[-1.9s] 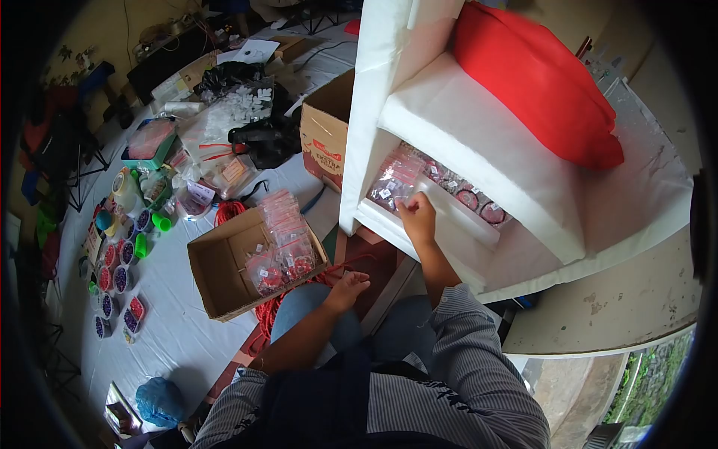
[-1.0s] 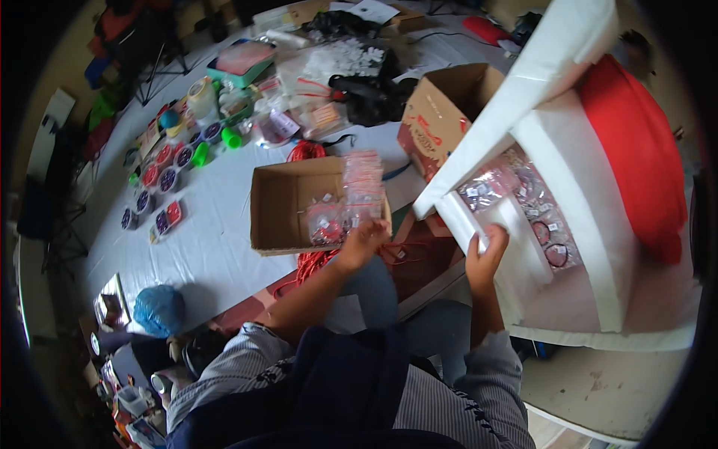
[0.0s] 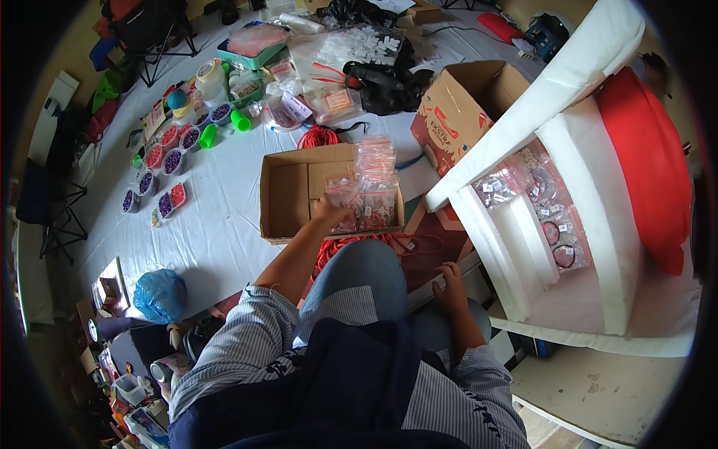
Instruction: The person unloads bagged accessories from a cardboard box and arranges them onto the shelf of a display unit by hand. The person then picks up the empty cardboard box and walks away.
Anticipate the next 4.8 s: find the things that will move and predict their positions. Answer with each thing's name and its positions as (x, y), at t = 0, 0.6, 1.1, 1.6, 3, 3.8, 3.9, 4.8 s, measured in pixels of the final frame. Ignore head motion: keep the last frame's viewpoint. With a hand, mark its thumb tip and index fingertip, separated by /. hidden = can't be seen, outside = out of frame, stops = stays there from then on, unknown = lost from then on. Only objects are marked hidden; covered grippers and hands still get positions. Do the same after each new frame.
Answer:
bunch of bagged red bracelets: (342, 204) (348, 198) (351, 197) (327, 192) (365, 308) (392, 313) (389, 306) (392, 296)
shiny zip bags of bracelets: hidden hidden hidden hidden hidden (446, 274) (486, 250) (529, 210)
left hand: (347, 212)/(323, 198) (359, 211)/(350, 202) (360, 205)/(331, 193) (331, 204)/(301, 181) (360, 288)/(381, 293) (388, 300)/(401, 311) (383, 292)/(399, 300) (389, 282)/(402, 285)
right hand: (435, 284)/(439, 270) (434, 284)/(438, 270) (434, 285)/(439, 272) (435, 283)/(440, 271) (385, 312)/(391, 282) (451, 284)/(457, 264) (489, 261)/(495, 249) (527, 213)/(543, 215)

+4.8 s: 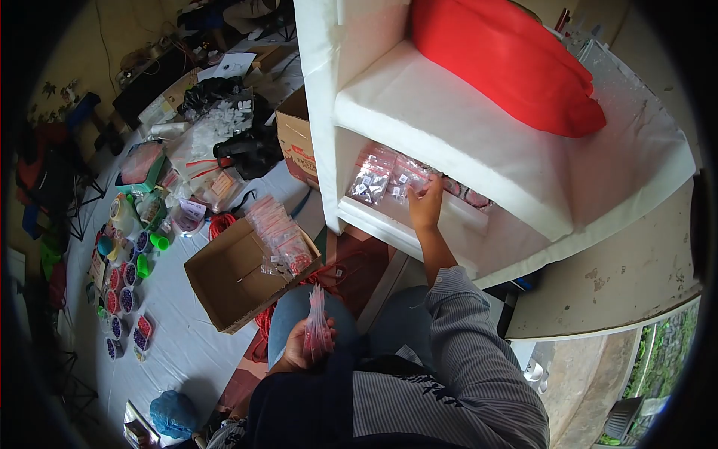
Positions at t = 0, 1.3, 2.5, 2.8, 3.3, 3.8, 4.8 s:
bunch of bagged red bracelets: (316, 329) (403, 187) (401, 187) (404, 185) (405, 180) (397, 186) (397, 186)
left hand: (307, 319)/(322, 315) (350, 287)/(352, 281) unknown
right hand: (409, 186)/(426, 177) (406, 192)/(406, 191) (406, 194)/(411, 184) (386, 210)/(387, 212) (385, 201)/(392, 207) (388, 283)/(392, 282) (399, 288)/(403, 288)

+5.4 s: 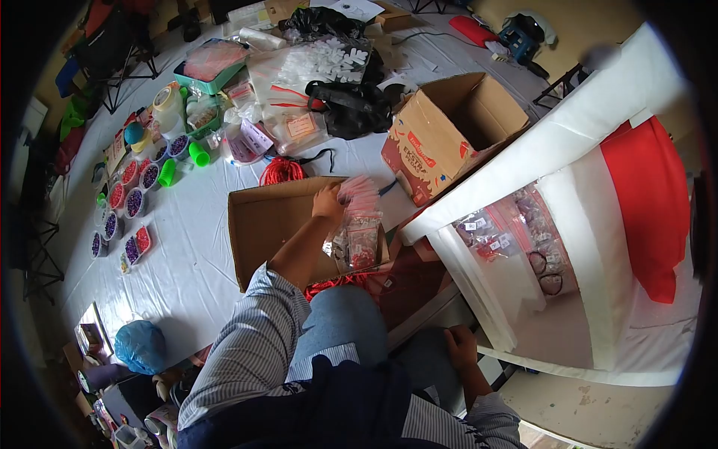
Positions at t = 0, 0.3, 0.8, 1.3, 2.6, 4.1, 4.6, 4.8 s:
bunch of bagged red and black bracelets: (357, 194) (343, 183) (323, 244) (397, 431) (401, 369) (411, 350) (415, 401) (411, 421)
shiny zip bags of bracelets: hidden hidden hidden hidden (528, 279) (516, 252) (521, 281) (521, 281)
left hand: (349, 201)/(338, 183) (342, 189)/(339, 183) (303, 218)/(337, 209) (390, 380)/(422, 370) (389, 357)/(393, 341) (382, 328)/(390, 326) (391, 358)/(421, 356) (389, 376)/(424, 368)
right hand: (446, 333)/(449, 333) (446, 333)/(449, 333) (449, 331)/(450, 328) (437, 422)/(440, 401) (509, 288)/(519, 271) (477, 267)/(484, 259) (433, 394)/(441, 374) (426, 412)/(434, 391)

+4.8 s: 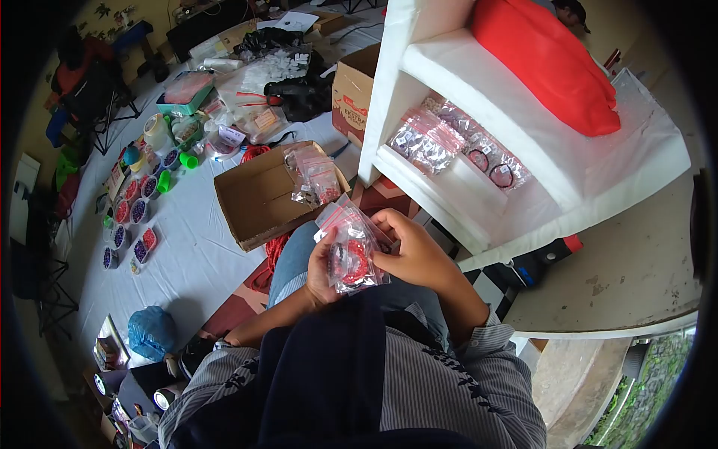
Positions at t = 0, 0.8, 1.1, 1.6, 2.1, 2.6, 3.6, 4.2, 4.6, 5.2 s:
bunch of bagged red and black bracelets: (351, 250) (351, 258) (359, 266) (352, 233) (351, 232) (350, 231) (354, 233) (400, 200) (424, 174) (415, 156)
zip bags of red bracelets: hidden hidden (376, 220) (434, 149) (429, 154) (426, 155) (426, 145) (434, 150) (434, 150) (436, 143)
left hand: (332, 226)/(368, 226) (333, 237)/(368, 238) (349, 243)/(377, 248) (339, 222)/(361, 222) unknown
right hand: (373, 254)/(371, 228) (368, 267)/(361, 242) (392, 230)/(392, 216) (433, 163)/(440, 153) (428, 164)/(431, 160) (429, 167)/(435, 159) (433, 133)/(436, 130) (453, 151)/(452, 148) (442, 174)/(444, 170) (436, 166)/(437, 163)

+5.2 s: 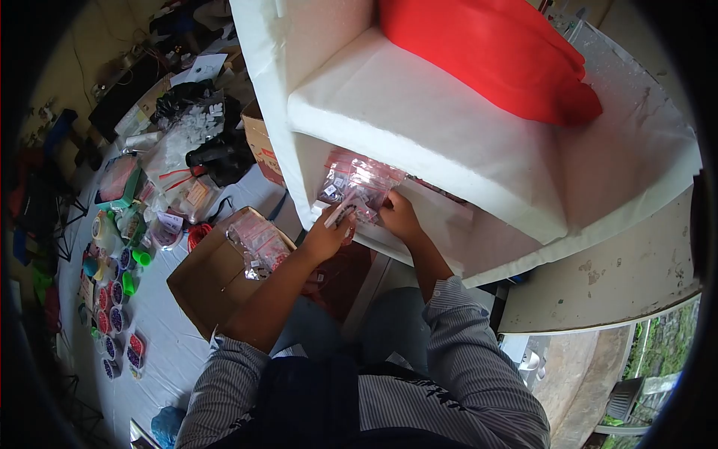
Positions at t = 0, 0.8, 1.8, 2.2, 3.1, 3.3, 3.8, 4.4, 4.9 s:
bunch of bagged red and black bracelets: (351, 209) (353, 307) (368, 306) (416, 210) (410, 203) stops
left hand: (353, 217)/(349, 207) (358, 336)/(367, 324) (365, 318)/(375, 304) (354, 273)/(357, 262) (413, 245)/(408, 225) (423, 241)/(416, 217) (422, 237)/(403, 206) (416, 235)/(407, 204) (418, 245)/(404, 215)
right hand: (380, 208)/(381, 203) (372, 289)/(374, 286) (382, 330)/(381, 317) (423, 226)/(424, 230) (419, 208)/(428, 203) (429, 202)/(434, 201) (432, 203)/(434, 203) (409, 199)/(408, 189) (424, 215)/(424, 213)

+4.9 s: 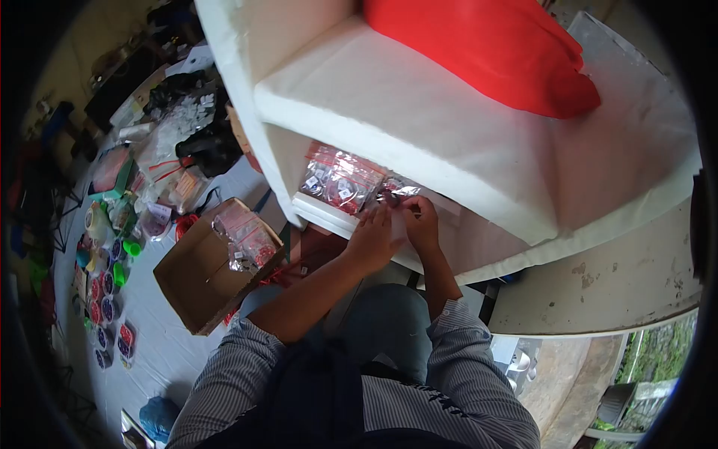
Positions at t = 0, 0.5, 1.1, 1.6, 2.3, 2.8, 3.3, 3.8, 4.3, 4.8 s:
stack of clear red-striped accessory bags: (234, 221) (234, 221) (234, 221) (231, 217) (240, 211) (246, 212) (199, 215) (236, 325) (241, 323) (258, 298)
left hand: (400, 240)/(387, 208) (252, 278)/(245, 259) (239, 257)/(232, 248) (217, 230)/(212, 227) (233, 222)/(231, 223) (240, 217)/(239, 217) (191, 215)/(194, 214) (229, 341)/(223, 319) (235, 338)/(225, 321) (259, 321)/(246, 299)
right hand: (408, 209)/(408, 207) (400, 244)/(395, 239) (364, 286)/(361, 281) (361, 284)/(360, 280) (360, 283)/(359, 280) (359, 283)/(359, 280) (360, 285)/(361, 281) (253, 353)/(239, 318) (251, 340)/(242, 311) (268, 326)/(262, 297)

